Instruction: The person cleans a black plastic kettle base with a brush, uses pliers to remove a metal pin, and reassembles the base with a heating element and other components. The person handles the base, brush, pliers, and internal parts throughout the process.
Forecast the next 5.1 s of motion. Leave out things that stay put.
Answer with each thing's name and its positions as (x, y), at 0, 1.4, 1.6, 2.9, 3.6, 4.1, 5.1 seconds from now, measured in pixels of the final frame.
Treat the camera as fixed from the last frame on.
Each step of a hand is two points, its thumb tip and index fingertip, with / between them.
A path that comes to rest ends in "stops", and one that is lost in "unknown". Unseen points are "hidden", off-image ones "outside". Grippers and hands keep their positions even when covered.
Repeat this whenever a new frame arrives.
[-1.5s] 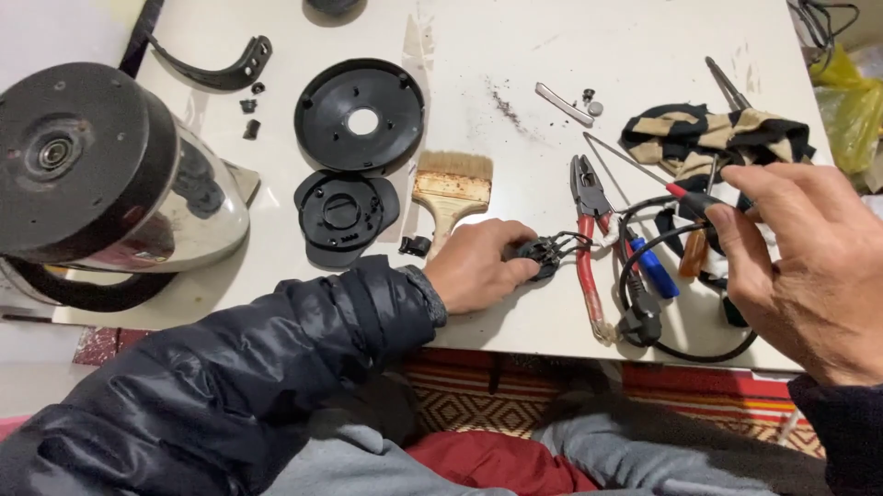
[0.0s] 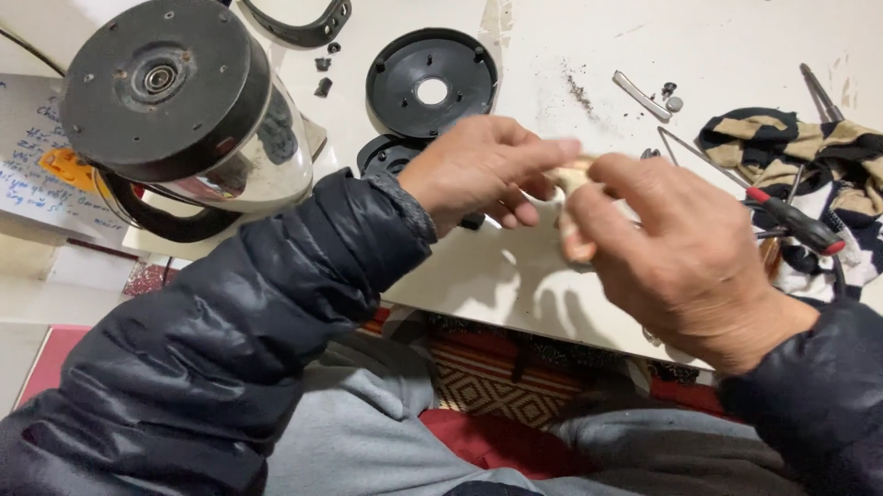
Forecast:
wooden-handled paintbrush: (575, 193) (522, 275) (568, 191) (751, 199) (617, 201) (629, 237) (615, 127)
round black connector with power cord: hidden hidden (578, 240) (597, 238) (627, 154) (604, 175) (588, 245)
left hand: (578, 146)/(556, 168) (449, 243)/(457, 245) (454, 238)/(455, 241) (605, 268)/(566, 231) (625, 181)/(608, 152) (612, 197)/(596, 152) (587, 272)/(558, 250)
right hand: (560, 208)/(579, 194) (536, 248)/(544, 240) (580, 182)/(591, 172) (878, 150)/(878, 132) (624, 220)/(627, 195) (631, 264)/(634, 230) (638, 125)/(645, 93)

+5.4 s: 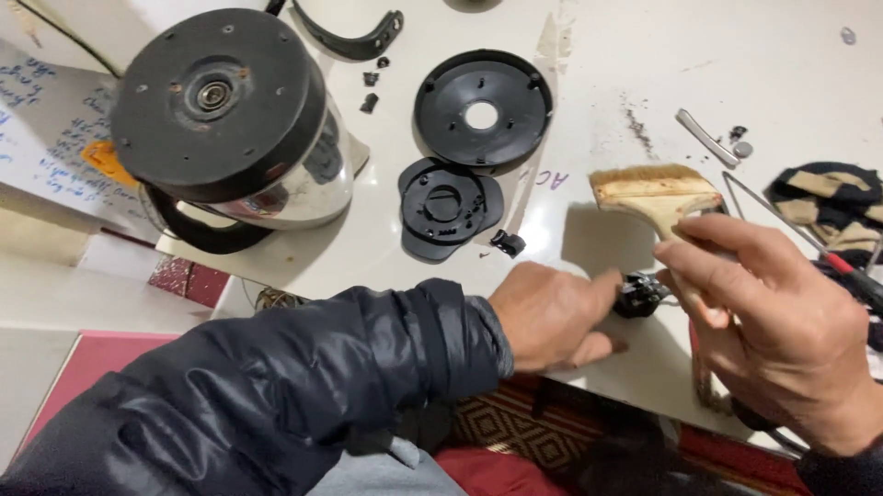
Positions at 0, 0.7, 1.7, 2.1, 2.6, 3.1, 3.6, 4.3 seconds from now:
wooden-handled paintbrush: (665, 214) (577, 265) (585, 259) (603, 305) stops
black three-lobed plastic kettle base: (447, 207) (447, 207) (464, 197) (480, 195) (587, 223) (688, 213) (688, 217) (693, 221)
left hand: (614, 344)/(604, 300) (446, 216)/(454, 199) (457, 245)/(429, 178) (465, 239)/(437, 210) (516, 283)/(516, 214) (610, 266)/(585, 178) (593, 199)/(606, 193) (599, 204)/(606, 200)
right hand: (671, 279)/(663, 247) (561, 326)/(551, 311) (584, 326)/(560, 296) (567, 299)/(574, 248) (630, 233)/(615, 217) (685, 233)/(666, 206) (694, 235)/(678, 204) (697, 239)/(685, 208)

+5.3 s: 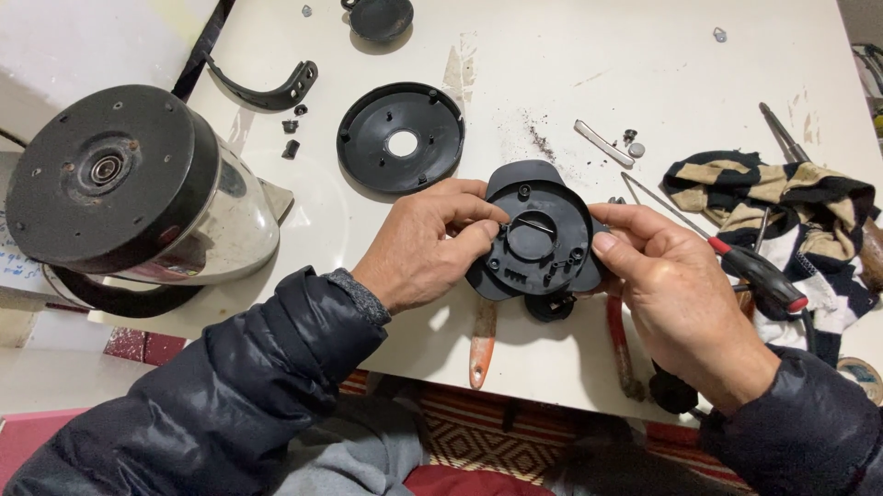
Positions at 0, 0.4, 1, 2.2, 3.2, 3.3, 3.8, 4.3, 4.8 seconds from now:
black three-lobed plastic kettle base: (533, 236) (532, 237) (528, 242) (544, 246) (550, 258) (549, 258) (551, 247) (551, 244) (572, 237)
left hand: (488, 226)/(507, 225) (499, 227)/(500, 241) (493, 233)/(490, 249) (508, 238)/(508, 252) (512, 245)/(503, 255) (507, 241)/(492, 254) (507, 224)/(505, 238) (502, 267)/(532, 264) (515, 277)/(547, 264)
right hand: (597, 239)/(581, 213) (597, 238)/(581, 212) (591, 244)/(575, 215) (603, 236)/(586, 212) (607, 240)/(578, 229) (608, 240)/(577, 229) (606, 237)/(582, 226) (607, 212)/(621, 242) (632, 191)/(635, 234)

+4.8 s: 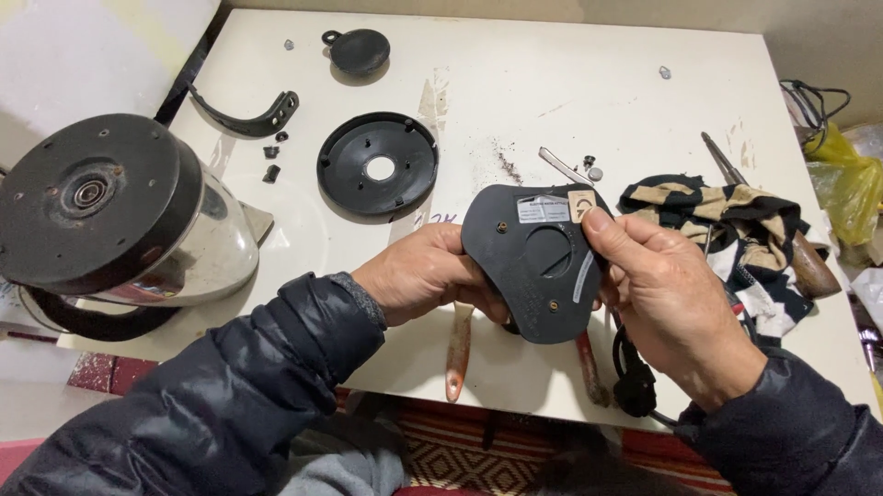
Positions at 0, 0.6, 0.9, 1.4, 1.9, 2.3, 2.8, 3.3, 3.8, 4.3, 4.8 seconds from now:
black three-lobed plastic kettle base: (541, 256) (536, 246) (540, 247) (543, 238) (523, 224) (517, 231) (526, 240) (524, 244) (540, 255) (529, 265) (503, 243)
left hand: (491, 295)/(520, 282) (493, 264)/(501, 275) (497, 261)/(513, 268) (497, 255)/(497, 262) (512, 245)/(507, 253) (509, 255)/(520, 256) (521, 260)/(518, 273) (533, 263)/(530, 270) (516, 249)/(490, 266) (513, 249)/(519, 251) (486, 221)/(483, 238)
right hand: (592, 215)/(596, 253) (588, 225)/(577, 243) (596, 215)/(592, 237) (581, 223)/(584, 243) (546, 257)/(547, 207) (529, 274)/(525, 222) (558, 269)/(549, 233) (547, 270)/(540, 236) (574, 260)/(561, 222) (568, 251)/(555, 222) (641, 294)/(659, 278)

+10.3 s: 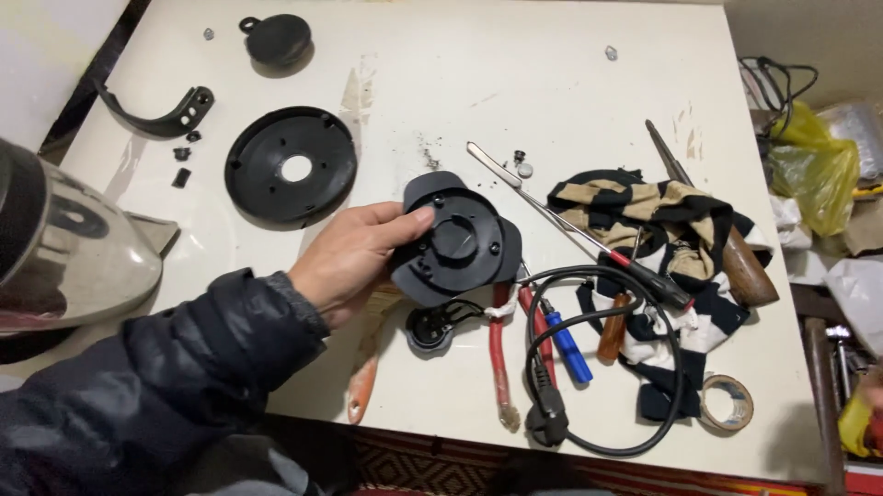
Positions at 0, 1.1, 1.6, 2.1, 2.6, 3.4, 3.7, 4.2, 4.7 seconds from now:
black three-lobed plastic kettle base: (457, 238) (372, 243) (381, 240) (383, 222) (347, 204) (360, 212) (370, 231) (370, 243) (362, 243)
red-handled side cutting pliers: hidden (469, 247) (475, 241) (466, 228) (457, 214) (448, 225) (436, 235) (439, 243) (447, 248)
left hand: (430, 215)/(423, 237) (355, 216)/(306, 262) (364, 218)/(323, 263) (371, 202)/(349, 232) (324, 190)/(315, 213) (335, 193)/(309, 224) (346, 198)/(334, 230) (341, 197)/(350, 234) (338, 219)/(323, 241)

